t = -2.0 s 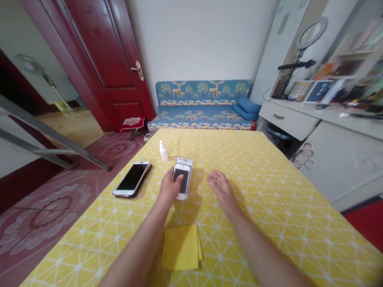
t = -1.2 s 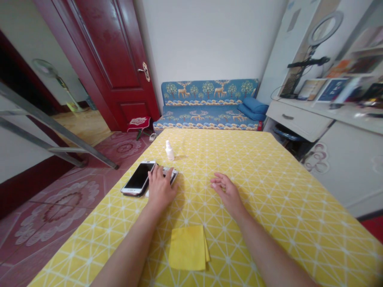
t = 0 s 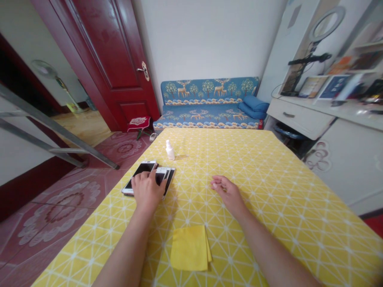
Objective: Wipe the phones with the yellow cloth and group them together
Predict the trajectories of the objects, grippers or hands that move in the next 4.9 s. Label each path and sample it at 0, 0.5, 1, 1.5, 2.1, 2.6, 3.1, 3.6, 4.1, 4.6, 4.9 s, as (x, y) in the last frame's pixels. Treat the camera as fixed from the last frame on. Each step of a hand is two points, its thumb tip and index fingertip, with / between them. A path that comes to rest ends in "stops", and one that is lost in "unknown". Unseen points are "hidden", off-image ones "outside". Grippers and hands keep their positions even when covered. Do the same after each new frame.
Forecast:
small white iPhone: (159, 177) (160, 177) (167, 181) (181, 183) (206, 184) (200, 177) (212, 196) (210, 199) (197, 177) (210, 201) (210, 196)
yellow cloth: (190, 248) (190, 248) (188, 238) (213, 183) (223, 180) (194, 192) (215, 175) (211, 181) (203, 189) (212, 177) (222, 175)
left hand: (164, 179)/(157, 171) (167, 182)/(161, 182) (167, 187)/(162, 171) (183, 190)/(176, 178) (205, 185)/(207, 178) (197, 181)/(201, 183) (209, 192)/(216, 182) (211, 197)/(216, 188) (195, 180)/(197, 169) (210, 194)/(213, 188) (208, 192)/(214, 188)
right hand: (214, 183)/(213, 179) (197, 218)/(195, 198) (187, 224)/(191, 223) (215, 180)/(220, 172) (222, 178)/(220, 174) (200, 200)/(190, 195) (219, 178)/(213, 170) (217, 184)/(209, 178) (204, 194)/(197, 186) (218, 184)/(208, 177) (224, 175)/(220, 177)

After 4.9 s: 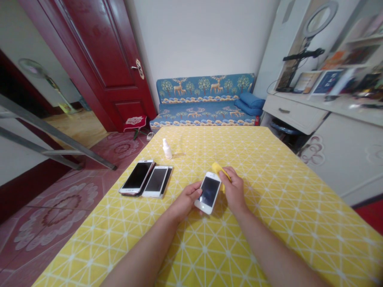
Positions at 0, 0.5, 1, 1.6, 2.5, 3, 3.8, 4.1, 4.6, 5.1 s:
small white iPhone: (208, 192) (193, 174) (198, 176) (191, 177) (204, 184) (244, 168) (242, 153) (242, 153) (244, 155) (244, 155)
yellow cloth: (219, 171) (187, 193) (189, 189) (199, 184) (193, 226) (193, 226) (193, 226) (193, 226) (191, 227) (190, 227)
left hand: (206, 189)/(212, 184) (194, 182)/(198, 178) (192, 177)/(203, 181) (186, 175)/(197, 174) (197, 181)/(204, 172) (199, 183)/(203, 174) (204, 186)/(206, 179) (203, 184)/(206, 178) (174, 175)/(177, 167) (179, 184)/(175, 170)
right hand: (222, 171)/(218, 173) (193, 202)/(182, 196) (197, 192)/(185, 185) (206, 190)/(198, 186) (202, 186)/(199, 181) (245, 169)/(248, 161) (238, 156)/(244, 151) (232, 158)/(241, 151) (188, 227)/(189, 201) (190, 232)/(185, 208)

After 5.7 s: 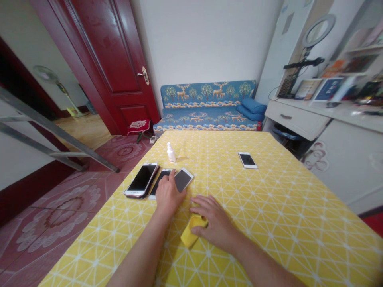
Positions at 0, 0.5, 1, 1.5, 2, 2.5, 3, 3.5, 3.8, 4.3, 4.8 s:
medium white phone with gray screen: (181, 181) (184, 180) (205, 189) (207, 203) (197, 179) (207, 200) (197, 183) (202, 194) (206, 203) (187, 183) (204, 202)
yellow cloth: (193, 230) (208, 196) (206, 185) (205, 183) (190, 194) (208, 178) (199, 186) (202, 180) (210, 175) (188, 197) (205, 180)
left hand: (183, 187)/(174, 170) (186, 179)/(188, 174) (197, 184)/(209, 187) (203, 190)/(213, 186) (194, 183)/(202, 185) (202, 190)/(210, 184) (193, 184)/(196, 180) unknown
right hand: (194, 233)/(190, 214) (215, 192)/(214, 193) (217, 196)/(211, 185) (211, 196)/(206, 179) (202, 210)/(192, 194) (215, 193)/(210, 177) (209, 203)/(201, 188) (210, 201)/(204, 183) (216, 193)/(213, 176) (198, 212)/(188, 197) (210, 195)/(205, 179)

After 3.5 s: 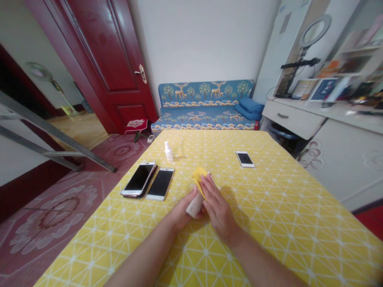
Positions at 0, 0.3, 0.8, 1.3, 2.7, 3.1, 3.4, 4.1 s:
medium white phone with gray screen: (199, 193) (203, 202) (184, 182) (201, 201) (266, 160) (256, 160) stops
yellow cloth: (200, 179) (207, 174) (185, 196) (202, 179) (203, 226) (203, 226) (203, 226) (201, 209)
right hand: (207, 200)/(202, 182) (214, 192)/(211, 175) (196, 211)/(185, 196) (208, 194)/(202, 178) (273, 163)/(276, 160) (267, 161)/(265, 159) (231, 172)/(228, 175) (199, 210)/(206, 215)

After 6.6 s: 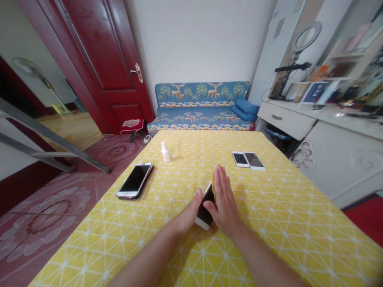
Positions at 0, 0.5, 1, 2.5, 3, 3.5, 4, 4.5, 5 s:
white phone with black screen: (206, 207) (197, 185) (209, 210) (201, 185) (207, 202) (174, 180) (210, 185) (278, 162) (275, 162)
yellow cloth: (214, 186) (199, 203) (215, 186) (190, 199) (216, 178) (203, 233) stops
left hand: (200, 191)/(218, 206) (179, 183)/(205, 192) (210, 202)/(217, 206) (200, 197)/(199, 187) (202, 192)/(215, 195) (172, 176)/(183, 172) (211, 201)/(207, 179) (223, 222)/(228, 202) (224, 222)/(227, 202)
right hand: (204, 202)/(216, 172) (193, 217)/(186, 195) (219, 190)/(208, 178) (193, 218)/(178, 204) (217, 186)/(218, 169) (196, 207)/(191, 202) (217, 187)/(214, 181) (289, 164)/(288, 160) unknown

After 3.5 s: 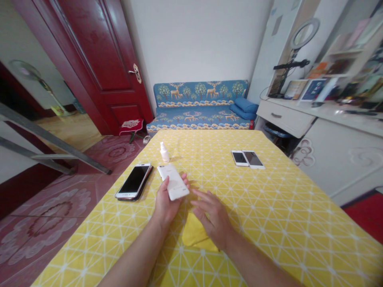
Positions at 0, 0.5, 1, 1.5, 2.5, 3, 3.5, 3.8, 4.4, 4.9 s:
white phone with black screen: (173, 181) (209, 185) (277, 161) (274, 160) (267, 160) stops
large white phone with rounded corners: (133, 180) (133, 180) (133, 180) (133, 180) (137, 177) (136, 175) (182, 181) (196, 191) (201, 200) (205, 214)
yellow cloth: (196, 234) (196, 234) (196, 234) (196, 234) (188, 233) (190, 234) (211, 193) (218, 185) (201, 187) (209, 179)
left hand: (171, 176)/(182, 172) (210, 201)/(206, 179) (223, 222)/(227, 202) (223, 221)/(226, 202) (143, 181)/(125, 172) (145, 179)/(122, 169) (181, 179)/(183, 177) (187, 180)/(201, 181) (193, 185)/(210, 194) (197, 187)/(222, 206)
right hand: (195, 207)/(190, 202) (216, 186)/(213, 181) (288, 163)/(287, 159) unknown

